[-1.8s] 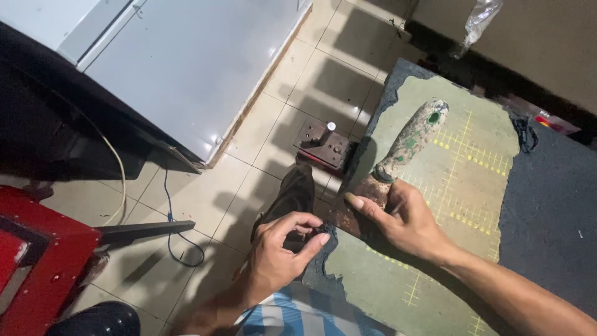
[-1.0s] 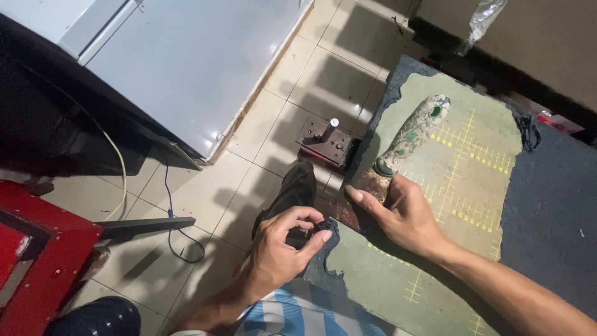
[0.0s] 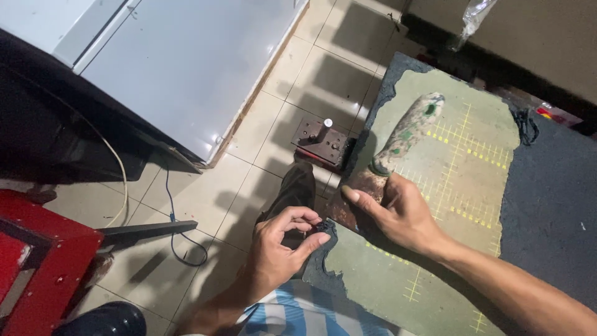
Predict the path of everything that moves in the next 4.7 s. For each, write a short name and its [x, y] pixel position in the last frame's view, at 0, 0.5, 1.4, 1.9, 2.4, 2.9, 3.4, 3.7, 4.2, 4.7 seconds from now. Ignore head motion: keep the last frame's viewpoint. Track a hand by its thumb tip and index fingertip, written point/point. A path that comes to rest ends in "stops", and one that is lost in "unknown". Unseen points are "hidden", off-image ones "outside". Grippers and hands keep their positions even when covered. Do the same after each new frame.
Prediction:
rusty putty knife with mottled handle: [386, 160] [385, 160] [384, 163] [417, 157] [495, 167] [466, 226] [439, 254] [437, 263] [433, 255] [431, 251]
left hand: [327, 237]/[316, 219] [323, 231]/[318, 223] [321, 234]/[319, 227] [328, 242]/[327, 219] [333, 234]/[334, 228] [328, 241]/[318, 195] [330, 236]/[327, 211] [331, 236]/[327, 210] [331, 236]/[328, 211] [330, 234]/[329, 215]
right hand: [355, 196]/[359, 197] [355, 197]/[360, 199] [351, 200]/[349, 199] [379, 178]/[381, 198] [430, 196]/[420, 180] [405, 240]/[408, 223] [387, 277]/[381, 254] [381, 281]/[370, 254] [378, 271]/[367, 253] [379, 265]/[368, 247]

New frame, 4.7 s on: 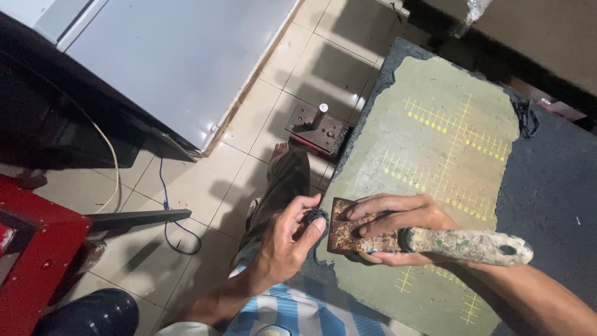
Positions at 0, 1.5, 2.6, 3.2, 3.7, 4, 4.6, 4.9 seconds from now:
right hand: [371, 254]/[361, 236] [368, 252]/[356, 236] [370, 256]/[350, 240] [365, 258]/[349, 225] [373, 250]/[358, 230] [366, 251]/[355, 228] [372, 245]/[363, 230] [369, 250]/[362, 233]

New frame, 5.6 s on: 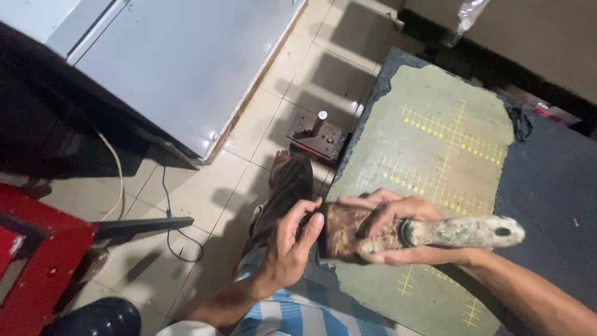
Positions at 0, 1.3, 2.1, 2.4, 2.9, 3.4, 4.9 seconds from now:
rusty putty knife with mottled handle: [422, 232] [423, 227] [415, 176] [400, 166] [394, 153] [398, 170] [395, 165]
lump of dark scrap material: hidden hidden [315, 221] [315, 221] [317, 208] hidden [318, 216]
left hand: [319, 219]/[323, 221] [312, 216]/[320, 222] [329, 224]/[323, 212] [330, 228]/[318, 214] [336, 188]/[329, 188] [328, 225]/[323, 175] [328, 219]/[327, 185]
right hand: [375, 256]/[369, 240] [368, 248]/[363, 224] [377, 187]/[375, 180] [369, 181]/[367, 184] [342, 204]/[366, 160] [354, 210]/[381, 166] [352, 198]/[373, 152]

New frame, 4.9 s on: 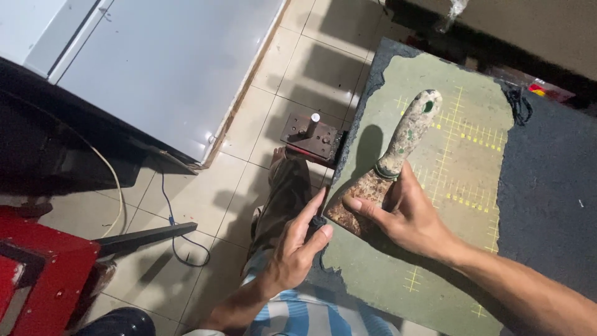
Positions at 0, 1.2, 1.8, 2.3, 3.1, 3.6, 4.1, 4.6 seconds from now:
left hand: [328, 224]/[325, 188] [330, 229]/[325, 187] [330, 231]/[325, 188] [331, 231]/[325, 188] [332, 234]/[326, 186] [315, 228]/[316, 192] [315, 219]/[319, 215] [313, 221]/[318, 213]
right hand: [351, 202]/[369, 152] [350, 204]/[367, 175] [349, 203]/[363, 162] [352, 200]/[366, 152] [352, 206]/[360, 156] [353, 205]/[362, 158] [351, 209]/[362, 161] [352, 209]/[364, 166]

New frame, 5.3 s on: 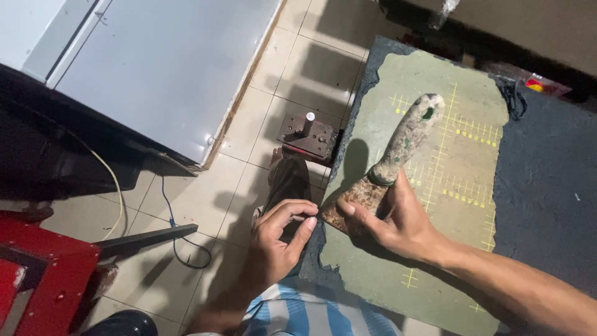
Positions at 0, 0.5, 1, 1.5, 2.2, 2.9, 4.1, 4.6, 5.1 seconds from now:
rusty putty knife with mottled handle: [387, 168] [391, 168] [388, 164] [386, 164] [391, 165] [386, 164] [387, 153] [366, 151] [365, 150]
lump of dark scrap material: [316, 219] [315, 220] [315, 221] [314, 221] [314, 219] [313, 225] [317, 234] stops
left hand: [312, 220]/[317, 214] [312, 222]/[312, 210] [312, 223]/[310, 204] [312, 224]/[308, 200] [292, 192]/[297, 201] [302, 216]/[303, 197] [318, 248]/[318, 231] [312, 249]/[311, 232] [309, 247]/[314, 235]
right hand: [351, 209]/[361, 179] [351, 205]/[364, 166] [350, 206]/[362, 167] [348, 203]/[359, 167] [347, 212]/[359, 165] [345, 208]/[357, 160] [350, 197]/[364, 156] [335, 194]/[350, 166] [336, 192]/[362, 183]

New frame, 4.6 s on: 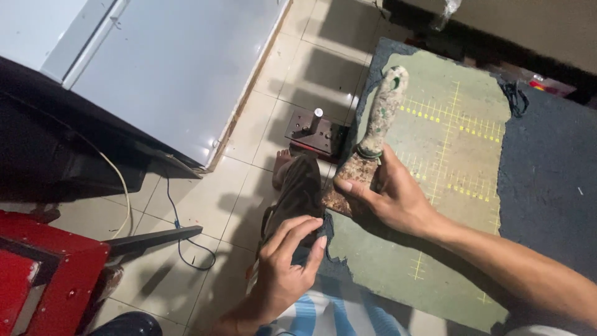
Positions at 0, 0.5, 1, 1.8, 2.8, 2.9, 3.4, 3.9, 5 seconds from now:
rusty putty knife with mottled handle: [372, 145] [372, 144] [374, 145] [439, 287] [421, 262] [427, 259] [421, 253] [425, 251] [418, 246]
left hand: [321, 239]/[320, 222] [319, 237]/[323, 225] [321, 234]/[317, 221] [338, 213]/[325, 202] [315, 229]/[327, 200] [314, 233]/[325, 199] [318, 230]/[328, 200] stops
right hand: [342, 186]/[356, 160] [343, 185]/[369, 177] [345, 189]/[365, 174] [382, 262]/[368, 257] [371, 250]/[348, 238] [372, 246]/[355, 234] [371, 249]/[347, 234] [373, 245]/[355, 236] [367, 236]/[348, 226]

